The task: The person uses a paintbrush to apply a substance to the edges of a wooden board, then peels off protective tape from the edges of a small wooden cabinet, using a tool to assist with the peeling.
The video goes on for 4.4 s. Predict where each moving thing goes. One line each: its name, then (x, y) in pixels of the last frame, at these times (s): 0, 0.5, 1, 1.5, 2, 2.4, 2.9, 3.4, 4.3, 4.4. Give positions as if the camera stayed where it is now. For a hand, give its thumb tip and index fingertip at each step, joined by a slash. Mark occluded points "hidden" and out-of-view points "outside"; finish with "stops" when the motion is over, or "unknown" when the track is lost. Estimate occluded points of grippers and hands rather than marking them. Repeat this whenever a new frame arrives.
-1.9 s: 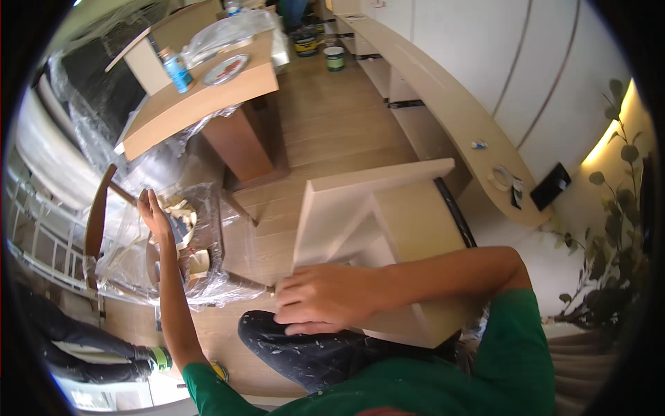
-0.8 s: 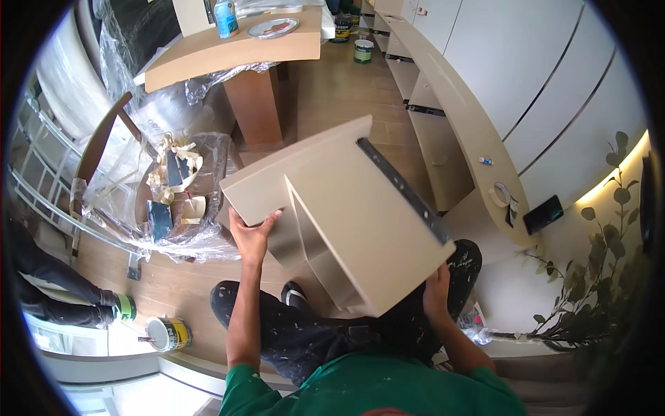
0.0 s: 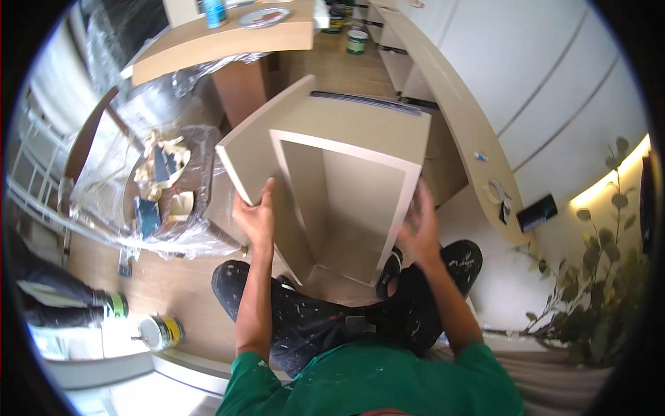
beige wooden drawer with metal slides: (332, 182) (332, 187) (321, 206) (323, 210) (328, 222) (335, 221) (336, 220) (336, 221) (342, 223) (352, 208)
left hand: (270, 180)/(259, 179) (284, 217)/(273, 216) (275, 210)/(261, 209) (283, 174)/(272, 173) (293, 179)/(282, 178) (306, 197)/(288, 186) (324, 285)/(309, 271) (314, 275)/(301, 264) (308, 162)/(299, 170) (322, 145)/(311, 157)
right hand: (392, 219)/(421, 178) (396, 207)/(413, 172) (374, 176)/(374, 157) (356, 172)/(356, 165) (354, 189)/(354, 183) (355, 191)/(358, 176) (363, 291)/(355, 278) (360, 289)/(357, 285) (366, 227)/(372, 221) (376, 209)/(376, 205)

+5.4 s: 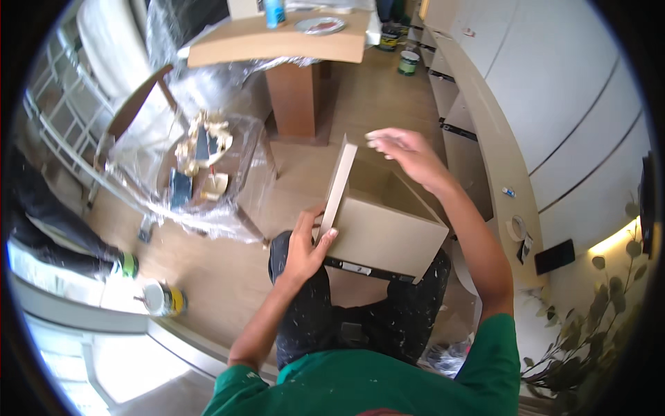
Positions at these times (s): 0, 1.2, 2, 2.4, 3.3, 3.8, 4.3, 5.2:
beige wooden drawer with metal slides: (382, 216) (380, 216) (378, 213) (377, 210) (371, 209) (374, 211) (376, 220) (372, 211)
left hand: (331, 228)/(323, 207) (320, 224)/(320, 210) (325, 226)/(322, 211) (329, 226)/(324, 209) (330, 227)/(325, 209) (328, 227)/(323, 209) (319, 226)/(318, 210) (312, 168)/(313, 160)
right hand: (372, 141)/(365, 140) (345, 148)/(344, 148) (345, 151)/(348, 153) (353, 147)/(351, 149) (349, 145)/(354, 152) (350, 146)/(348, 146) (352, 145)/(348, 151) (339, 161)/(337, 153)

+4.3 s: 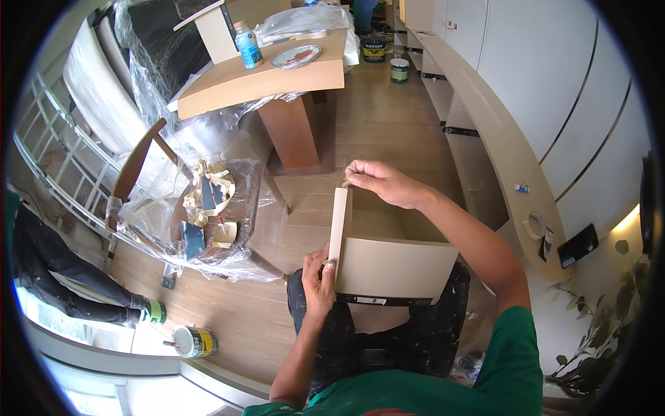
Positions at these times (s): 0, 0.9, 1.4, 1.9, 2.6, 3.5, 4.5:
strip of masking tape: hidden hidden hidden hidden (336, 222) (353, 309) (363, 365)
left hand: (331, 263)/(329, 248) (312, 211)/(314, 200) (320, 213)/(317, 199) (321, 213)/(317, 199) (322, 213)/(320, 199) (318, 212)/(314, 200) (356, 364)/(349, 373)
right hand: (350, 179)/(348, 185) (340, 198)/(337, 189) (337, 193)/(336, 189) (335, 194)/(334, 188) (337, 201)/(340, 195) (377, 345)/(376, 335) (390, 354)/(384, 324)

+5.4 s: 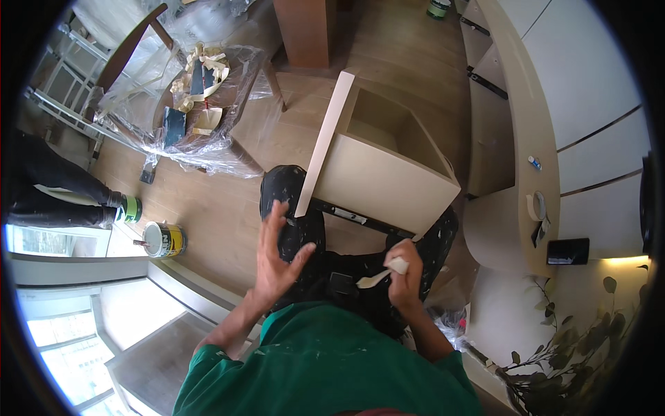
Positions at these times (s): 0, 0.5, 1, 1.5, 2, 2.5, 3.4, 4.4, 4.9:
beige wooden drawer with metal slides: (376, 156) (382, 160) (400, 107) (399, 67) (402, 69) (407, 69) (410, 71) stops
strip of masking tape: (393, 268) (430, 218) (464, 156) (410, 126) (346, 85) (352, 78) (350, 83) (343, 85) (339, 91)
left hand: (312, 243)/(279, 198) (315, 181)/(300, 181) (333, 96)/(307, 104) (361, 27)/(330, 40) (361, 18)/(335, 35) (366, 18)/(339, 33) (366, 21)/(338, 38) (362, 22)/(337, 40) (360, 29)/(336, 43)
right hand: (390, 260)/(391, 257) (414, 215)/(429, 219) (447, 150)/(458, 169) (396, 112)/(412, 101) (334, 72)/(345, 55) (343, 65)/(350, 59) (340, 69)/(348, 63) (335, 78)/(345, 67) (336, 88)/(341, 74)

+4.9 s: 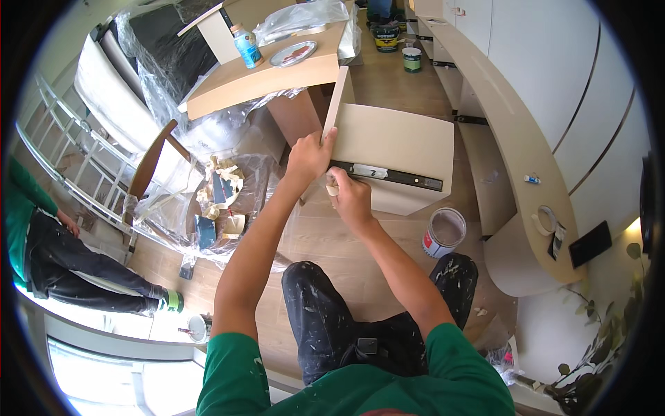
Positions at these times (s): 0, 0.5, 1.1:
beige wooden drawer with metal slides: (390, 153) (379, 202) (382, 246)
strip of masking tape: (332, 188) (372, 309) (430, 329)
left hand: (334, 129)/(321, 145) (328, 204)/(310, 211) (327, 289)/(314, 297)
right hand: (330, 186)/(330, 174) (362, 300)/(364, 291) (420, 318)/(424, 318)

